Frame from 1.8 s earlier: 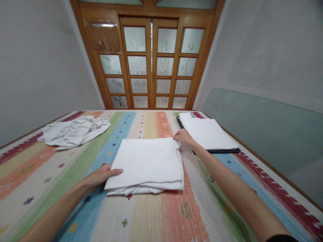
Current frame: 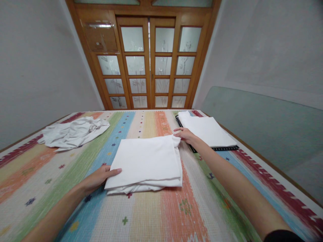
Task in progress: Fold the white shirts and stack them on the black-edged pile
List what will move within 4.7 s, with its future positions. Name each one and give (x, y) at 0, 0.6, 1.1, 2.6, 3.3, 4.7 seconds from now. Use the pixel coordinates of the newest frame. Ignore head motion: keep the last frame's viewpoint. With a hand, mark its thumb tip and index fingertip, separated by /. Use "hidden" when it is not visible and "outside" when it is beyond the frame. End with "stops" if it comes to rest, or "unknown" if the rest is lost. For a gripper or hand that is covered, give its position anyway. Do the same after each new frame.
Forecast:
folded white shirt: (145, 162) (145, 162) (145, 162) (144, 163) (145, 162) (150, 156)
left hand: (124, 170)/(121, 180) (124, 173)/(127, 170) (126, 173)/(126, 164) (125, 162)/(120, 162) (128, 145)/(122, 145) (134, 158)/(131, 153)
right hand: (173, 137)/(174, 132) (172, 140)/(174, 133) (165, 145)/(164, 140) (157, 188)/(144, 181) (141, 202)/(134, 180) unknown

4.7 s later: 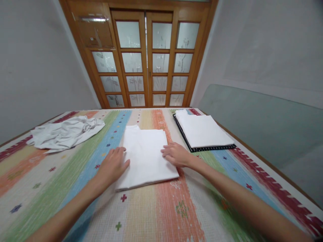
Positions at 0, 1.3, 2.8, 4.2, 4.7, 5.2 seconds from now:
left hand: (129, 160)/(126, 154) (135, 182)/(138, 160) (134, 140)/(135, 133) (142, 143)/(141, 137) (143, 162)/(144, 150) (123, 188)/(136, 178)

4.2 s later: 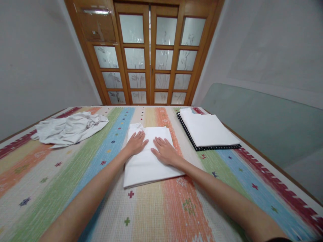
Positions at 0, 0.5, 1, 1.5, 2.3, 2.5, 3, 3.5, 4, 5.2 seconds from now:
folded white shirt: (150, 153) (150, 153) (150, 153) (150, 153) (150, 153) (150, 153) (151, 154) (152, 157) (159, 155) (211, 122)
left hand: (147, 141)/(145, 134) (149, 159)/(149, 147) (130, 184)/(142, 174) (120, 186)/(132, 174) (128, 202)/(127, 184) (127, 198)/(129, 183) (126, 153)/(123, 151) (135, 153)/(134, 154) (146, 158)/(143, 145) (199, 122)/(195, 114)
right hand: (152, 149)/(153, 140) (153, 137)/(156, 131) (153, 138)/(155, 131) unknown

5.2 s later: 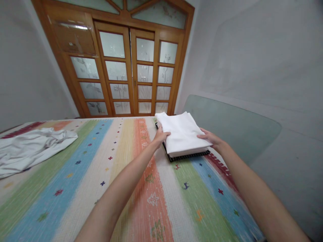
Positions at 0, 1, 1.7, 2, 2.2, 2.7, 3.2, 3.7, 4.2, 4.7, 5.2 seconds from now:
right hand: (196, 137)/(194, 129) (194, 139)/(194, 135) (196, 140)/(198, 139) (197, 139)/(200, 135) (188, 135)/(187, 129) (179, 134)/(180, 130) (164, 133)/(163, 129) (186, 136)/(189, 131) (167, 133)/(168, 128) (165, 132)/(165, 127) unknown

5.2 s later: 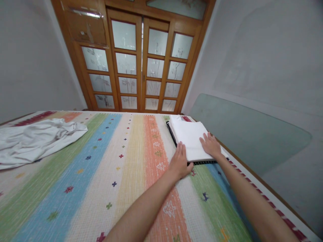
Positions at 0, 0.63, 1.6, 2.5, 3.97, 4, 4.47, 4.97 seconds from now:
crumpled white shirt: (37, 140) (37, 140) hidden (100, 163) (95, 185) (93, 189) (97, 189) (108, 170)
left hand: (192, 163)/(184, 146) (174, 164)/(171, 155) unknown

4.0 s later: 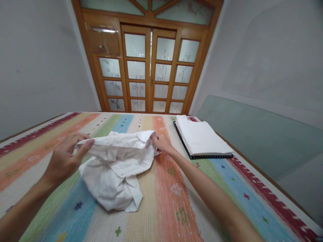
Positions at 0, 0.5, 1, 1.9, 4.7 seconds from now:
crumpled white shirt: (118, 166) (119, 168) (127, 155) (122, 152) (130, 148)
left hand: (92, 143)/(91, 144) (111, 158)/(111, 153) (98, 149)/(95, 146) (106, 142)/(101, 142) unknown
right hand: (151, 136)/(153, 143) (143, 175)/(147, 175) (168, 131)/(169, 128) (159, 138)/(160, 141) (178, 156)/(175, 154)

